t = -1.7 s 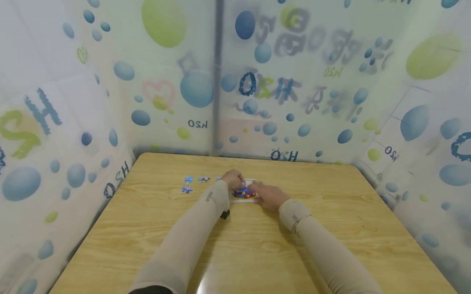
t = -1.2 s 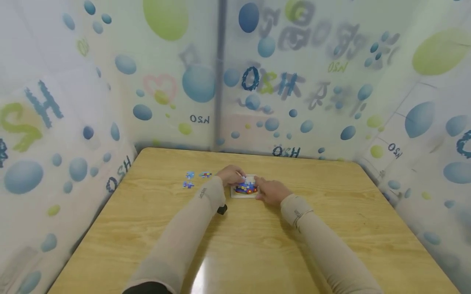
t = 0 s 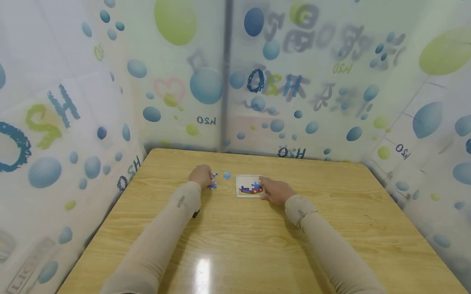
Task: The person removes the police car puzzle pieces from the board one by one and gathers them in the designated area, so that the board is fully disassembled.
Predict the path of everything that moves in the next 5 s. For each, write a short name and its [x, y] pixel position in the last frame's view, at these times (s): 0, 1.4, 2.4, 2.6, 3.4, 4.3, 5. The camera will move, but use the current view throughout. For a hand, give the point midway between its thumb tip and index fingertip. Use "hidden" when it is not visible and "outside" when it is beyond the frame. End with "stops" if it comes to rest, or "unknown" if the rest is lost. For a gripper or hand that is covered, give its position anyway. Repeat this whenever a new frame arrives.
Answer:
blue puzzle piece: [256, 185] [256, 185] [256, 185] [258, 185] [253, 184] [229, 185] [229, 187]
left hand: [209, 182] [233, 179] [252, 185] [252, 183] [248, 182] [223, 184] [230, 182]

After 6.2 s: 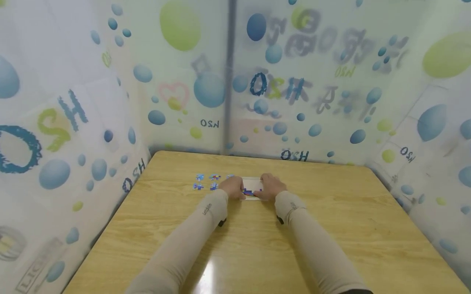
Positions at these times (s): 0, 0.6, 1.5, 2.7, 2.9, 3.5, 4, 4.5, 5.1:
dark blue corner puzzle piece: [247, 193] [247, 193] [249, 194] [218, 179] [216, 178] [198, 188] [195, 197] stops
left hand: [241, 194] [241, 196] [243, 194] [212, 179] [209, 179] [192, 187] [189, 196] stops
right hand: [254, 186] [253, 188] [253, 188] [228, 196] [228, 193] [244, 183] [259, 188] stops

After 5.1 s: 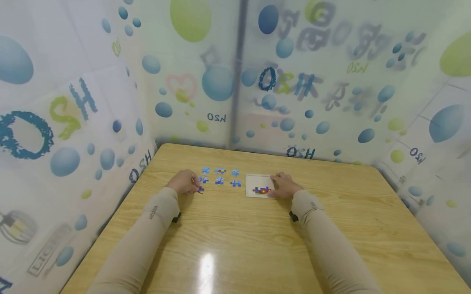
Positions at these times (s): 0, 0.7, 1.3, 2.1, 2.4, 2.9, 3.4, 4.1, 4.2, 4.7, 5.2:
blue and red edge puzzle piece: [259, 190] [259, 190] [259, 190] [263, 190] [254, 185] [223, 191] [222, 193] stops
left hand: [193, 189] [241, 187] [254, 192] [256, 190] [250, 185] [218, 188] [216, 191] [216, 191] [219, 189] [256, 190] [262, 196]

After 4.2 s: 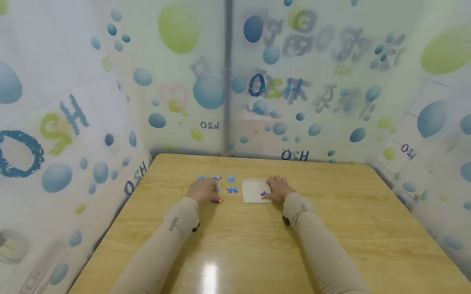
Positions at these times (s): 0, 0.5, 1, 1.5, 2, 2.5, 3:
blue and red corner puzzle piece: [263, 194] [263, 194] [265, 195] [267, 194] [238, 197] [233, 200] [235, 199]
left hand: [215, 197] [253, 196] [259, 201] [260, 194] [233, 196] [227, 198] [230, 199]

